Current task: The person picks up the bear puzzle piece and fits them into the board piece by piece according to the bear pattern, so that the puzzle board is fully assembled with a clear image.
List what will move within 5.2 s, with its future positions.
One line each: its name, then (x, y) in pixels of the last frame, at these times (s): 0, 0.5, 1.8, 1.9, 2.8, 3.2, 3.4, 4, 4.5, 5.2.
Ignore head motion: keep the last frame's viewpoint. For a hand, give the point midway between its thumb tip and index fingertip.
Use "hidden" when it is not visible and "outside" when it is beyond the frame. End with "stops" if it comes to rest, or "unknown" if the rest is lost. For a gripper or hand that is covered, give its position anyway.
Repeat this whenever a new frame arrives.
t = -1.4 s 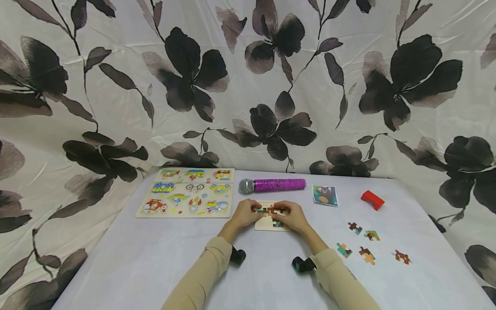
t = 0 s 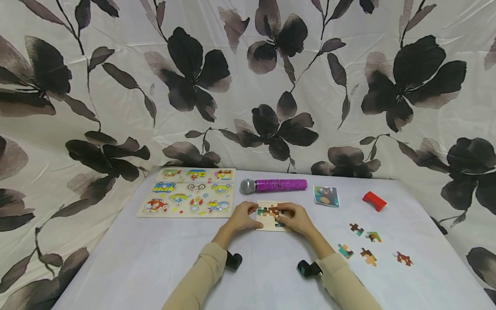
teal and orange puzzle piece: (346, 251) (346, 251) hidden hidden (344, 251) (340, 245) (333, 214) (308, 189) (278, 206) (264, 219)
right hand: (268, 212) (271, 224) (288, 223) (299, 224) (337, 248) (331, 241) (322, 212) (298, 189) (273, 203) (257, 217)

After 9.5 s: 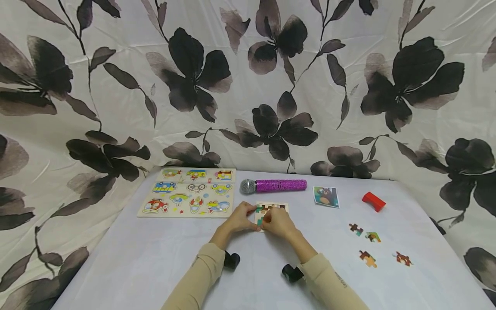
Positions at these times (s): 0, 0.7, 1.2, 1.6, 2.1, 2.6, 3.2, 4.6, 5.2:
dark brown and blue puzzle piece: (356, 229) (356, 229) (356, 229) (356, 229) (355, 227) (342, 211) (315, 198) (296, 192) (292, 189)
right hand: (256, 224) (256, 225) (310, 211) (353, 223) (345, 227) (330, 210) (305, 198) (288, 190) (287, 187)

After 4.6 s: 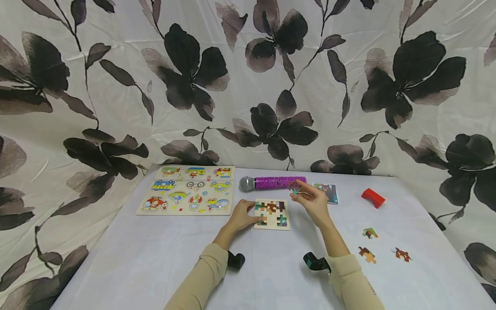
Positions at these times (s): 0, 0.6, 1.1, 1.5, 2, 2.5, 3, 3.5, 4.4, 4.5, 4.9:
dark brown and blue puzzle piece: (295, 190) (291, 187) (288, 188) (285, 190) (284, 189) (286, 189) (286, 186) (289, 189) (284, 209) stops
right hand: (288, 188) (286, 185) (286, 187) (285, 189) (282, 190) (284, 187) (283, 188) (286, 188) (275, 209) (275, 209) (272, 212)

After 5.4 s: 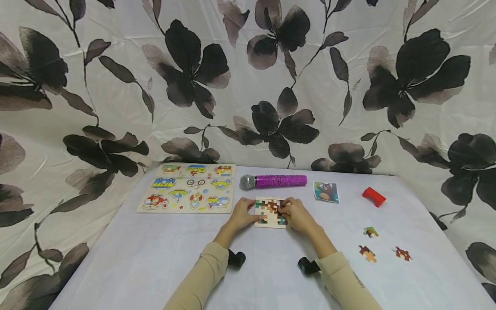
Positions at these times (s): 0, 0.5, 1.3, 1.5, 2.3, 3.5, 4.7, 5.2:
left hand: (252, 208) (252, 209) (252, 209) (252, 208) (252, 209) (268, 209) (274, 209) (274, 211)

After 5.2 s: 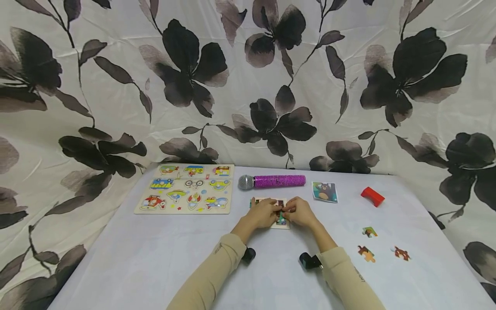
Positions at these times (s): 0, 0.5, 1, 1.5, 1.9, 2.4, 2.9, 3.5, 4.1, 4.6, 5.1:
left hand: (272, 211) (273, 213) (276, 225) (276, 231) (277, 230) (268, 214) (258, 205) (259, 206) (261, 204) (261, 206) (265, 201)

